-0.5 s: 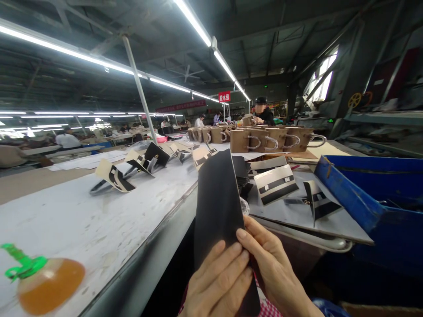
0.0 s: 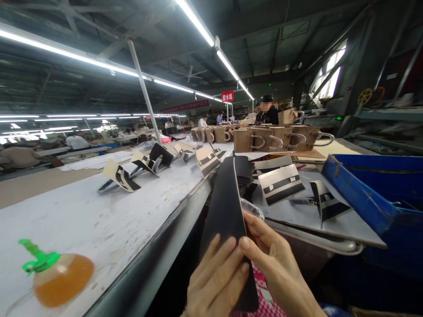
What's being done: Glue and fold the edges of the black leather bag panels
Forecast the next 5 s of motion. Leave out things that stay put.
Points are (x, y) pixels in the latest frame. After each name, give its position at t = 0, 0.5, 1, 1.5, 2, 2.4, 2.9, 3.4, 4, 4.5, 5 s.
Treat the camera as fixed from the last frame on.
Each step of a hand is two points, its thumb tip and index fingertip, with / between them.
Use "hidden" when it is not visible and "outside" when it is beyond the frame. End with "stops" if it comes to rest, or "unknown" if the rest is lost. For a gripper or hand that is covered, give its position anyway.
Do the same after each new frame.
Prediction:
black leather bag flap with gold clasp: (227, 231) (209, 242) (189, 247) (182, 248) (180, 246) (197, 246) (219, 265) (216, 268) (216, 279) (224, 279) (213, 283)
left hand: (240, 284)/(251, 267) (176, 248)/(170, 218) (162, 232)/(160, 221) (162, 236)/(159, 226) (170, 238)/(170, 231) (184, 244)/(184, 239) (204, 230)/(205, 219) (201, 233)/(201, 224) (197, 233)/(202, 241) (198, 251)/(197, 249) (205, 237)/(201, 263)
right hand: (238, 233)/(230, 213) (228, 241)/(220, 236) (212, 249)/(227, 251) (222, 236)/(232, 256) (221, 229)/(240, 256) (219, 212)/(244, 237) (230, 236)/(224, 252) (232, 239)/(243, 250) (214, 237)/(222, 249) (212, 244)/(218, 251) (208, 249)/(210, 247)

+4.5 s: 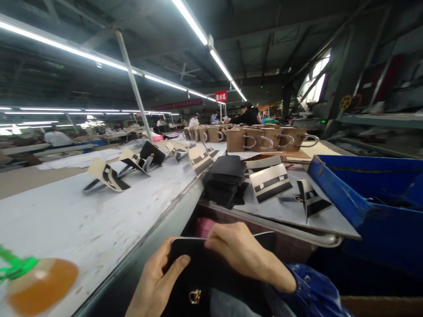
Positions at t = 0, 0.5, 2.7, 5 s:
black leather bag flap with gold clasp: (215, 273) (204, 277) (367, 182) hidden
cream and black bag flap: (200, 160) (200, 160) (200, 160) (217, 239)
plain black leather lining panel: (226, 166) (226, 166) (226, 166) (245, 266)
left hand: (190, 248)/(189, 246) (197, 234)/(192, 259) (162, 234)/(168, 231) (189, 237)/(199, 235)

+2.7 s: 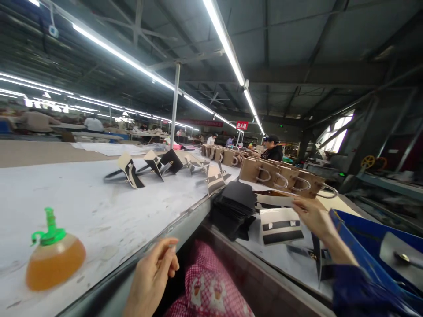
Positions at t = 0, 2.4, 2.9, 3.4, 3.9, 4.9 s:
cream and black bag flap: (215, 179) (225, 271) (246, 271) (241, 271) (241, 272) (238, 278)
plain black leather lining panel: (238, 195) (256, 315) outside outside outside outside
left hand: (173, 246)/(176, 245) (203, 260)/(208, 260) (221, 288)/(222, 255) (221, 304)/(233, 267) outside/(233, 283) (219, 288)/(226, 277)

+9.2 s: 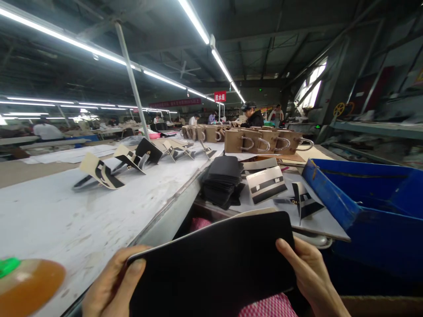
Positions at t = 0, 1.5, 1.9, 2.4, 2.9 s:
cream and black bag flap: (221, 222) (228, 239) (233, 232) (240, 240) (257, 246)
plain black leather lining panel: (215, 269) (235, 272) (237, 268) (243, 267) (251, 284)
left hand: (146, 255)/(149, 249) (213, 256)/(224, 256) (230, 241)/(237, 240) (232, 249)/(238, 265) (246, 251)/(250, 266)
right hand: (275, 239)/(266, 242) (262, 231)/(270, 249) (259, 233)/(266, 248) (250, 240)/(262, 233) unknown

